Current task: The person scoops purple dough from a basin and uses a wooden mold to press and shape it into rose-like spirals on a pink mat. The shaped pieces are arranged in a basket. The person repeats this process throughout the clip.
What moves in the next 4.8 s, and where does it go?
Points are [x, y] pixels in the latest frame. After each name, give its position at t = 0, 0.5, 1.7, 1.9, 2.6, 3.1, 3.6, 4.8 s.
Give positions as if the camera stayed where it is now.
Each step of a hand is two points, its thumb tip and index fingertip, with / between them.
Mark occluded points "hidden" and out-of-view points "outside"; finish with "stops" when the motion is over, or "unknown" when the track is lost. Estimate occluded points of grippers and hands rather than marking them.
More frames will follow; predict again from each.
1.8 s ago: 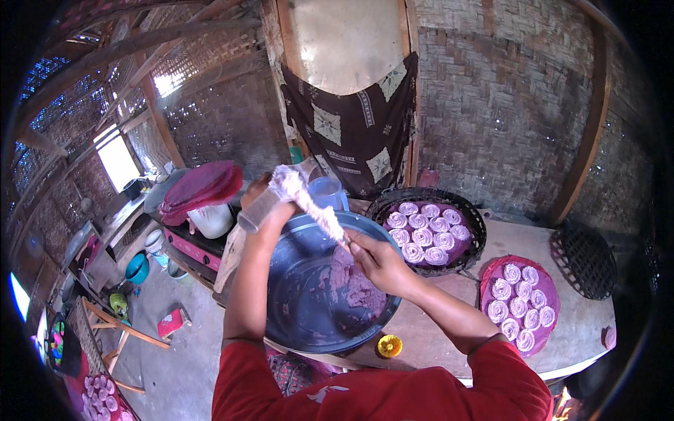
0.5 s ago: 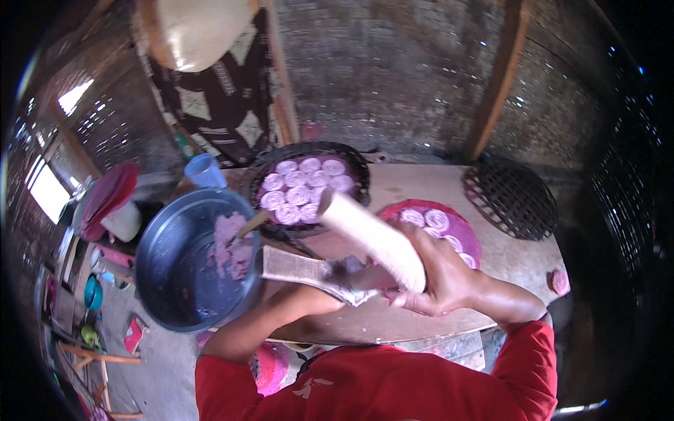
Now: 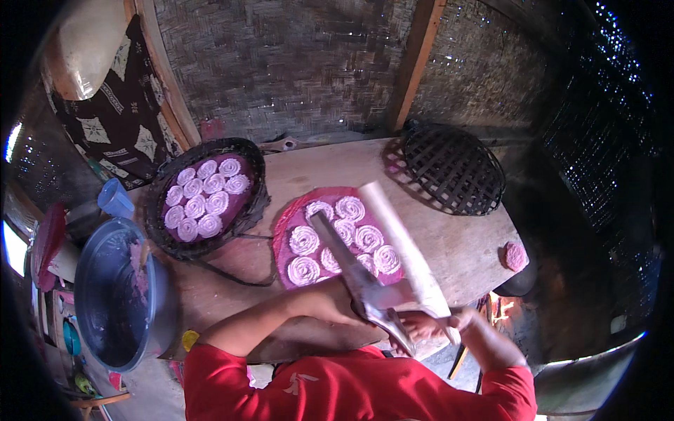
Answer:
wooden dough press: [388, 284] [449, 187] [405, 186] [405, 181] [395, 179] [384, 172] [286, 262] [239, 290]
left hand: [367, 328]/[382, 301] [415, 89]/[444, 89] [342, 130]/[356, 127] [346, 129]/[359, 126] [330, 126]/[338, 122] [308, 124]/[311, 118] [182, 173]/[197, 215] [152, 294]/[229, 301]
right hand: [461, 323]/[385, 319] [505, 208]/[440, 228] [431, 187]/[425, 211] [432, 186]/[429, 209] [412, 192]/[392, 199] [428, 166]/[400, 169] [405, 186]/[386, 199] [364, 223]/[365, 219]

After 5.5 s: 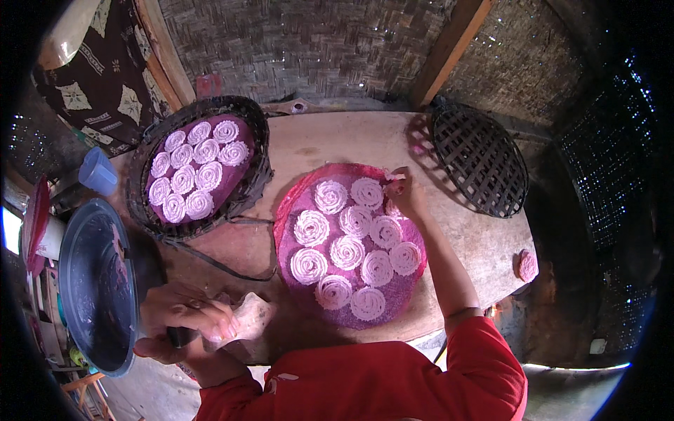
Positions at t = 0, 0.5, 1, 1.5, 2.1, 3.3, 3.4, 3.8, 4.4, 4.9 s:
wooden dough press: [232, 321] [232, 325] [233, 322] [222, 316] [213, 300] [197, 347] [203, 342] [222, 339] [206, 337] [220, 337]
small yellow cup: hidden hidden hidden hidden hidden [237, 175] [240, 186] [160, 166] [143, 180] [143, 180]
left hand: [125, 352]/[214, 335] [134, 358]/[213, 336] [121, 350]/[209, 334] [89, 299]/[156, 311] [116, 261]/[141, 258] [118, 388]/[140, 377] [135, 383]/[150, 371] [174, 385]/[177, 367] [112, 398]/[139, 378] outside
right hand: [388, 189]/[396, 174] [398, 199]/[396, 185] [442, 203]/[444, 196] [444, 228]/[443, 230] [437, 211]/[435, 209] [246, 161]/[249, 159] [249, 167]/[251, 165] [171, 154]/[174, 151] [242, 325]/[198, 303] [265, 339]/[223, 301]

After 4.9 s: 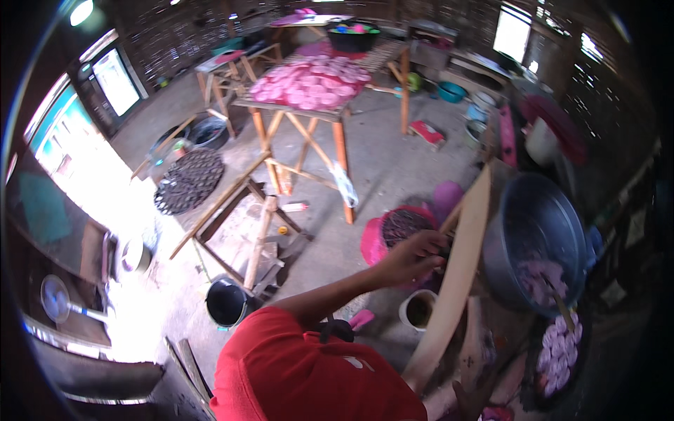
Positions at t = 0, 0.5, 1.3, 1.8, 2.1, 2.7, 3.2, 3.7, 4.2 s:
small green cup: [179, 146] [179, 146] [179, 145] [303, 206] [404, 330] [578, 373] [579, 365] stops
small pink cup: hidden hidden hidden hidden hidden [506, 332] [506, 325] [509, 319] [520, 328]
left hand: [437, 261]/[442, 239] [199, 172]/[188, 164] [187, 147]/[176, 143] [296, 218]/[309, 200] [392, 330]/[428, 321] [496, 342]/[517, 324] [491, 338]/[518, 318] [485, 324]/[520, 308] [492, 329]/[520, 319]
right hand: [455, 383]/[493, 364] [483, 358]/[516, 362] [344, 242]/[362, 219] [315, 248]/[325, 251] [414, 337]/[420, 338] [577, 381]/[574, 383] [569, 379]/[565, 384] unknown

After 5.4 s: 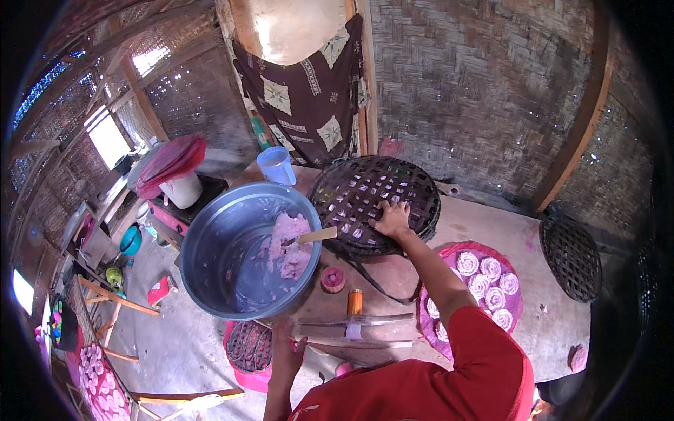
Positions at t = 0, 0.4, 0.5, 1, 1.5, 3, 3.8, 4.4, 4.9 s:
small pink cup: [333, 278] [333, 278] [333, 278] [333, 278] [333, 278] [333, 278] [332, 282] [405, 218] [327, 194]
purple mesh mat with dough spirals: [472, 298] [472, 298] [472, 298] [472, 298] [461, 306] [375, 202] stops
purple dough spiral: [509, 283] [509, 283] [509, 283] [509, 283] [509, 283] [405, 170] [408, 177] stops
left hand: [305, 341]/[289, 319] [303, 334]/[290, 313] [302, 333]/[289, 315] [408, 305]/[409, 292] [414, 283]/[413, 279] [330, 182]/[325, 186] [276, 209]/[273, 199] [251, 237]/[250, 228] [250, 238]/[247, 227]
right hand: [371, 222]/[382, 203] [366, 263]/[375, 244] [371, 328]/[369, 298] [509, 305]/[508, 301] [514, 307]/[514, 306] [425, 177]/[426, 176] [339, 282]/[339, 279] [414, 213]/[418, 210] [334, 193]/[338, 190]

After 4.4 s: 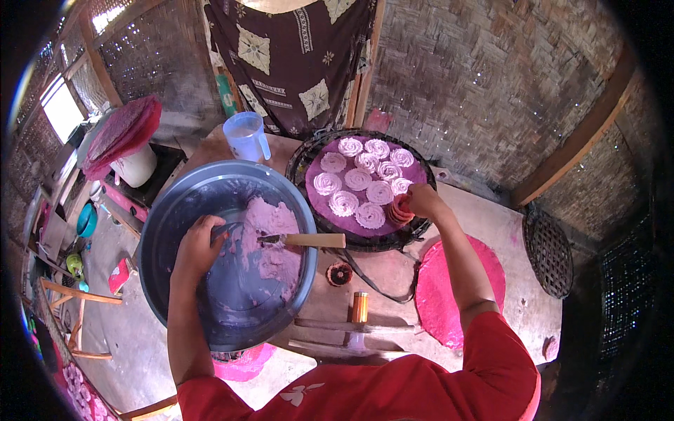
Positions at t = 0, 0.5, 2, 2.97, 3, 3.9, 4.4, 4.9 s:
small pink cup: [402, 207] [306, 172] [504, 261] [515, 266] stops
small red cup: [398, 216] hidden [382, 214] [382, 214] [382, 214] hidden hidden hidden
round bamboo lattice tray: [548, 254] [548, 254] [548, 254] [535, 238] [530, 233] [360, 177] stops
left hand: [223, 234]/[220, 222] [223, 238]/[218, 224] [199, 218]/[199, 209] [178, 255]/[176, 245] [180, 256]/[178, 246] [203, 260]/[200, 250] [205, 260]/[203, 251] [239, 266]/[237, 257]
right hand: [408, 201]/[411, 197] [314, 170]/[319, 166] [505, 258]/[509, 263] [542, 282]/[541, 275] [537, 279]/[535, 271] [407, 199]/[399, 197] [448, 221]/[441, 217] [512, 273]/[511, 270]

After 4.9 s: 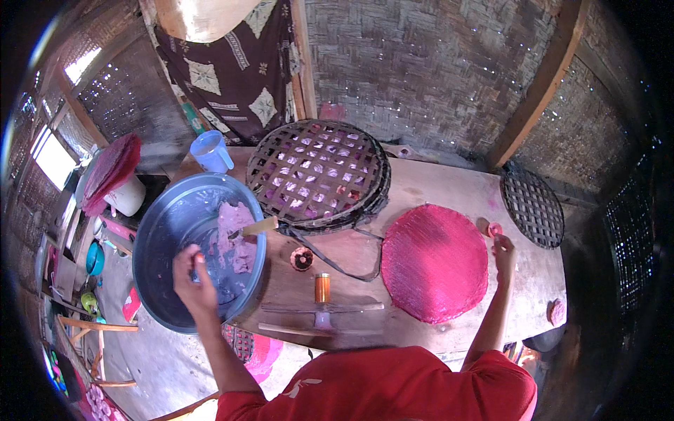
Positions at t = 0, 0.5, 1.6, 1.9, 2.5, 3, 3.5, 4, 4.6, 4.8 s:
wooden dough press: [322, 319] [322, 319] [322, 319] [322, 319] [322, 319] [315, 318] [323, 305] [324, 302] stops
round pink-red mesh mat: [434, 263] [434, 263] [434, 263] [434, 263] [434, 263] [434, 263] [435, 265] [462, 231] [463, 254] [462, 254]
left hand: [201, 258]/[199, 250] [300, 236]/[286, 224] [294, 227]/[287, 218] [292, 227]/[284, 218] [295, 272]/[285, 256] [343, 331]/[359, 302] [339, 318]/[323, 266] [342, 323]/[301, 273] [344, 319]/[304, 267] [345, 318]/[305, 266]
right hand: [494, 237]/[493, 235] [394, 209]/[390, 210] [375, 180]/[385, 182] [378, 181]/[388, 185] [470, 239]/[472, 229] [418, 292]/[425, 262] [410, 313]/[413, 286] [487, 260]/[484, 243] [426, 279]/[437, 274] [418, 278]/[428, 275]

